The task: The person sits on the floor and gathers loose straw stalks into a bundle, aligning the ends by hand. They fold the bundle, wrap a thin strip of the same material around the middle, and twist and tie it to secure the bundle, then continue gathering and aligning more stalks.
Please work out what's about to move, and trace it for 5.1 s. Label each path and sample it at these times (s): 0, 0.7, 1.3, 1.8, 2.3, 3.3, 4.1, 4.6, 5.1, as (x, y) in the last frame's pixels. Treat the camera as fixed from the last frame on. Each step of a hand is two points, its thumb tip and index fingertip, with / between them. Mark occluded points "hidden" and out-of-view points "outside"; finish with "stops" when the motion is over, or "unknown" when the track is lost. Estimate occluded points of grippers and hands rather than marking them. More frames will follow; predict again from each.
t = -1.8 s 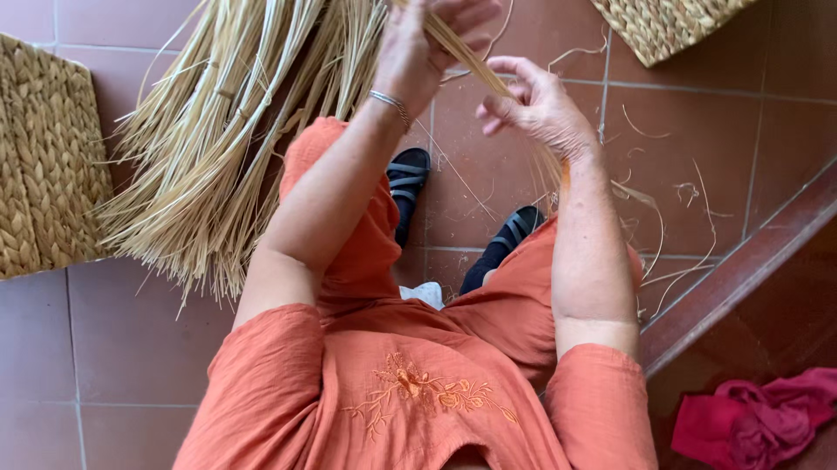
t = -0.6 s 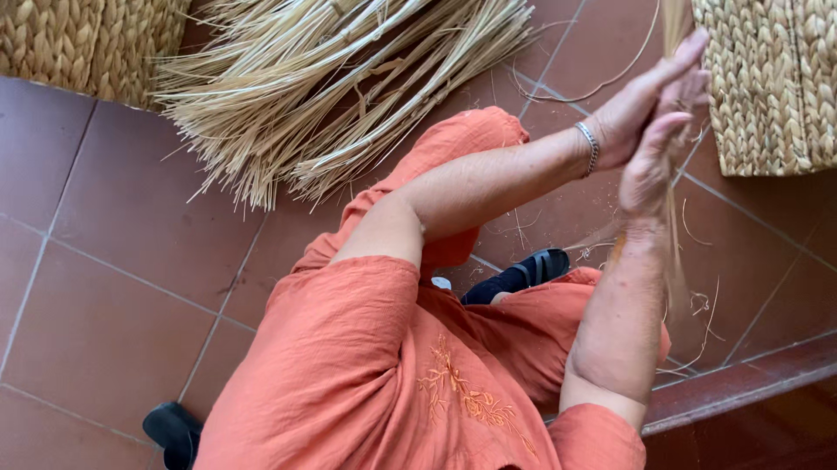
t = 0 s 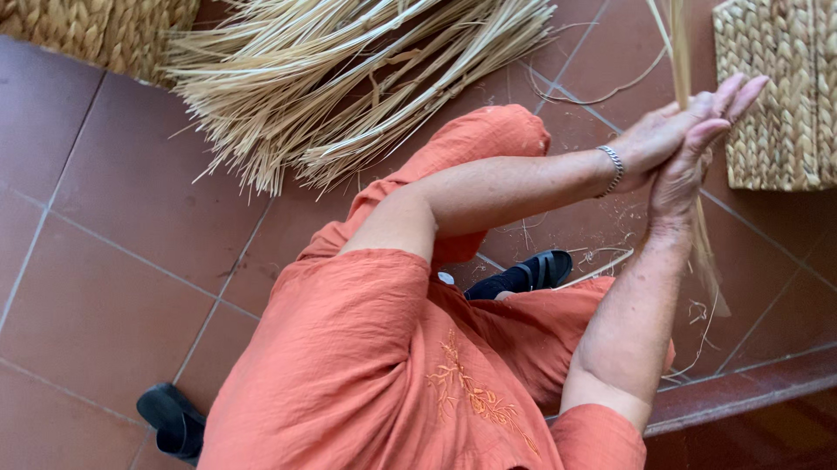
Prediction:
bundle of straw stalks: (684, 111) (630, 94) (659, 108) (634, 58) (641, 71) (666, 85) (647, 59) (643, 20) (638, 30)
left hand: (711, 81)/(726, 91) outside/(654, 24) (675, 85)/(705, 98) (639, 57)/(681, 98) (660, 60)/(683, 75) (671, 83)/(710, 91) (647, 89)/(677, 82) (669, 23)/(693, 38) (688, 75)/(708, 73)
right hand: (724, 126)/(742, 78) (643, 171)/(634, 165) (666, 137)/(702, 118) (625, 111)/(677, 76) (657, 145)/(722, 88) (671, 135)/(719, 94) (630, 124)/(677, 82) outside/(796, 159) (762, 195)/(718, 140)

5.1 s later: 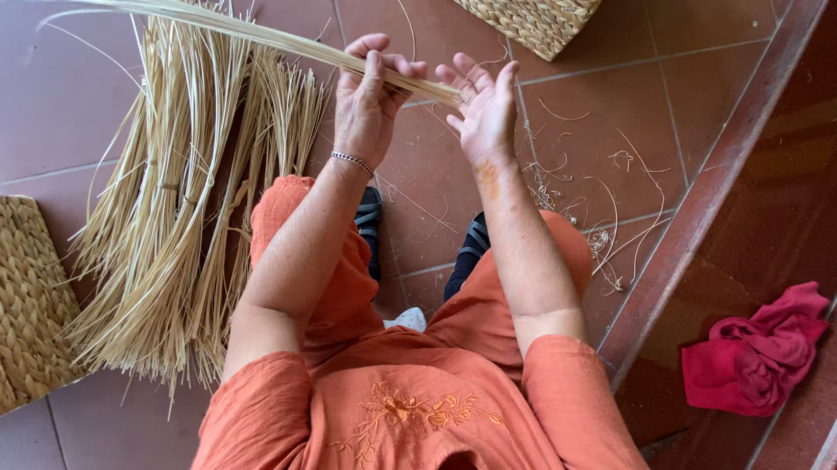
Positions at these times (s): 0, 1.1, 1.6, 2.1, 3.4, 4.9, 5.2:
bundle of straw stalks: (320, 52) (503, 65) (479, 66) (378, 67) (318, 141) (300, 99) (301, 88)
left hand: (368, 52)/(381, 39) (405, 186)/(419, 176) (278, 141)/(299, 134) (164, 205)/(170, 199) (181, 193)/(179, 194) (283, 125)/(247, 117) (289, 134)/(243, 111)
right hand: (520, 65)/(462, 57) (482, 61)/(490, 27) (479, 54)/(468, 58) (390, 42)/(385, 50) (305, 139)/(310, 145) (328, 67)/(321, 59) (337, 58)/(328, 52)

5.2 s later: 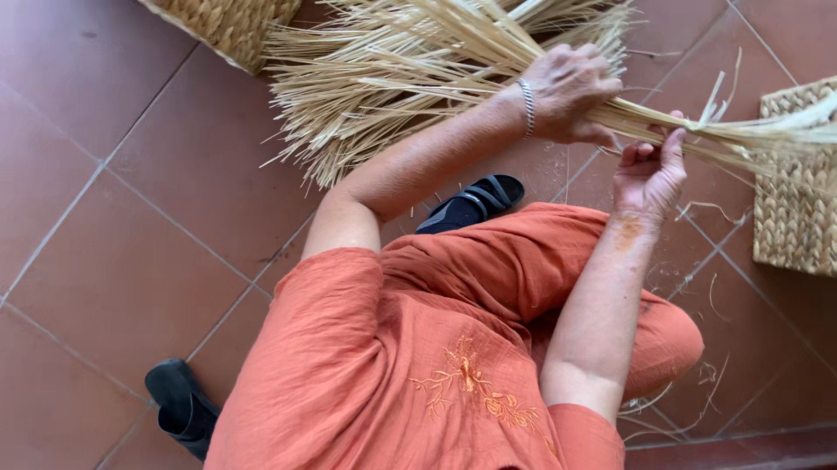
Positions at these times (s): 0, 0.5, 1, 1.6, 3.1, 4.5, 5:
bundle of straw stalks: (641, 121) (642, 163) (684, 237) (648, 249) (656, 230) (688, 194) (682, 182)
thin straw tying strip: (709, 111) (694, 153) (680, 216) (610, 225) (679, 242) (739, 233) (710, 230)
left hand: (604, 146)/(599, 93) (551, 171)/(549, 145) (558, 192)/(540, 185) (533, 191)/(519, 182) (641, 233)/(619, 219) (676, 204)/(664, 191) (690, 195)/(667, 184)
right hand: (682, 130)/(678, 116) (669, 171)/(668, 152) (718, 243)/(721, 216) (733, 266)/(690, 260) (687, 246)/(690, 243) (688, 237)/(690, 246) (679, 261)/(666, 260)

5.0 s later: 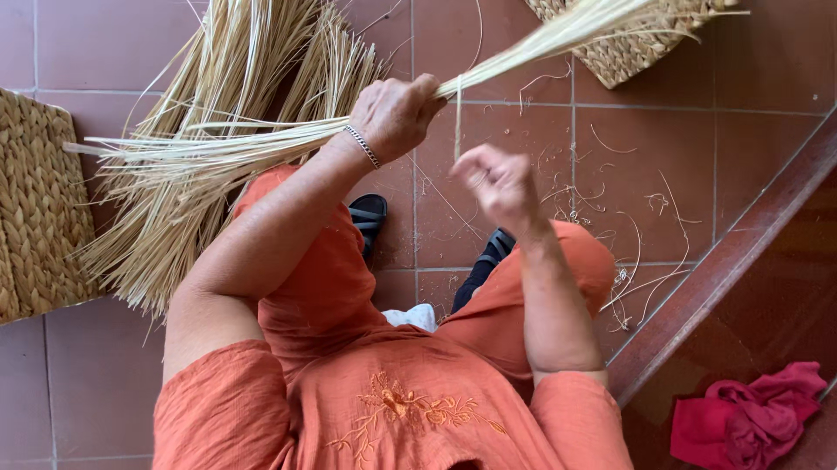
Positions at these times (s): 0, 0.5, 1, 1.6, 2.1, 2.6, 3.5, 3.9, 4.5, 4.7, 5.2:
bundle of straw stalks: (432, 94) (421, 84) (412, 71) (465, 110) (451, 106) (451, 98) (469, 163) (503, 162) (478, 97) (474, 108) (472, 119)
thin straw tying strip: (458, 120) (687, 95) (486, 103) (465, 95) (470, 90) (445, 91) (474, 181) (503, 155) (471, 118) (476, 131) (474, 140)
left hand: (445, 98)/(425, 103) (434, 95)/(424, 96) (415, 65)/(418, 85) (464, 106)/(470, 92) (450, 97)/(459, 104) (456, 92)/(452, 100) (458, 170)/(456, 158) (487, 167)/(492, 157) (483, 87)/(474, 106) (475, 103)/(474, 104) (474, 132)/(481, 109)
right hand: (460, 163)/(456, 169) (628, 167)/(623, 151) (511, 139)/(511, 139) (467, 122)/(454, 129) (472, 130)/(450, 124) (461, 138)/(446, 133) (478, 145)/(475, 142) (497, 138)/(499, 134) (476, 127)/(471, 125) (482, 140)/(475, 141) (485, 134)/(482, 150)

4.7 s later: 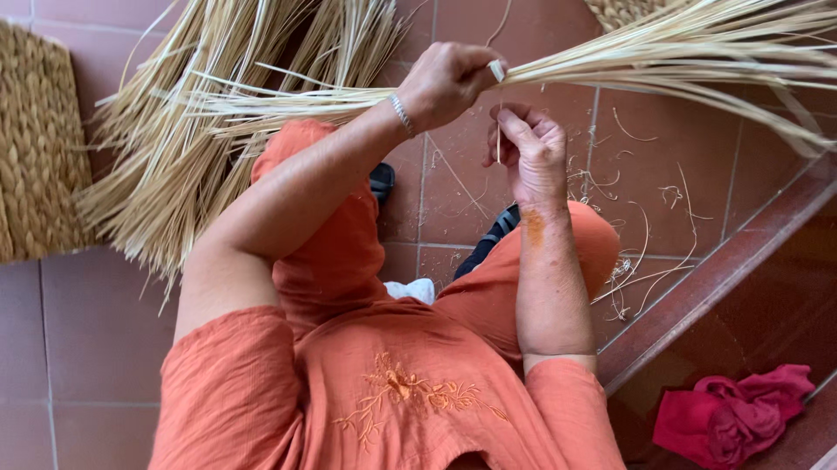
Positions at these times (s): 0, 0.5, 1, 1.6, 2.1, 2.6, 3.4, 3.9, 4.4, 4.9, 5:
bundle of straw stalks: (500, 78) (497, 91) (518, 71) (507, 70) (504, 69) (508, 62) (506, 48) (497, 51) (504, 62) stops
thin straw tying strip: (500, 104) (496, 114) (510, 48) (507, 41) (499, 29) (495, 63) (492, 58) (483, 60) (495, 67) stops
left hand: (502, 73)/(500, 74) (497, 106)/(507, 80) (515, 71)/(517, 69) (503, 57)/(497, 54) (504, 41)/(503, 40) (502, 65)/(512, 31) (494, 16)/(486, 10) (484, 17)/(478, 12) (498, 60)/(497, 66) (477, 70)/(476, 63) (479, 71)/(473, 70)
right hand: (505, 115)/(497, 115) (508, 108)/(503, 125) (525, 76)/(528, 44) (504, 59)/(503, 46) (499, 55)/(501, 50) (491, 56)/(508, 44) (513, 12)/(520, 0) (498, 36)/(505, 31) (504, 44)/(510, 28) (497, 49)/(505, 27) (497, 50)/(504, 25)

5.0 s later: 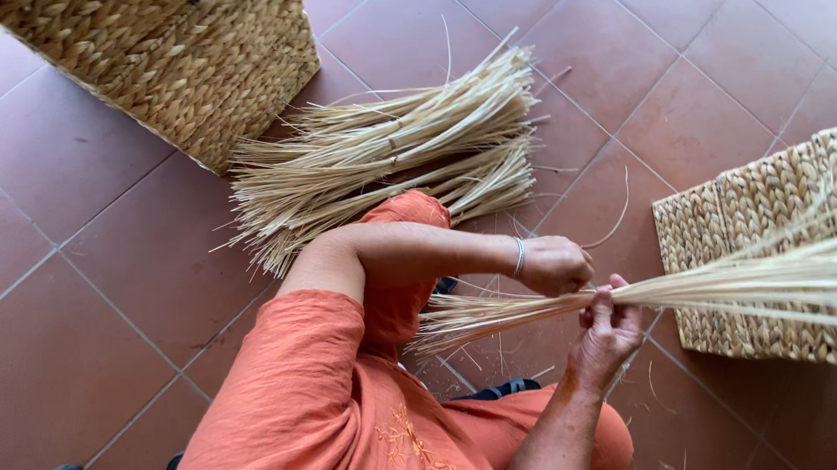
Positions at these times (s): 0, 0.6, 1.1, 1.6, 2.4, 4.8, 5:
bundle of straw stalks: (602, 298) (598, 310) (585, 309) (576, 307) (578, 308) (372, 179) (364, 183)
thin straw tying strip: (588, 294) (581, 305) (574, 301) (566, 306) (572, 304) hidden hidden
left hand: (574, 290)/(570, 286) (566, 304)/(575, 284) (578, 286)/(572, 278) (542, 310)/(542, 308) (566, 298)/(548, 312) (381, 192)/(386, 194) (370, 220)/(373, 193)
right hand: (601, 291)/(614, 280) (602, 310)/(611, 296) (588, 309)/(591, 297) (581, 307)/(585, 297) (592, 312)/(594, 304) (508, 220)/(505, 221) (496, 213)/(493, 211)

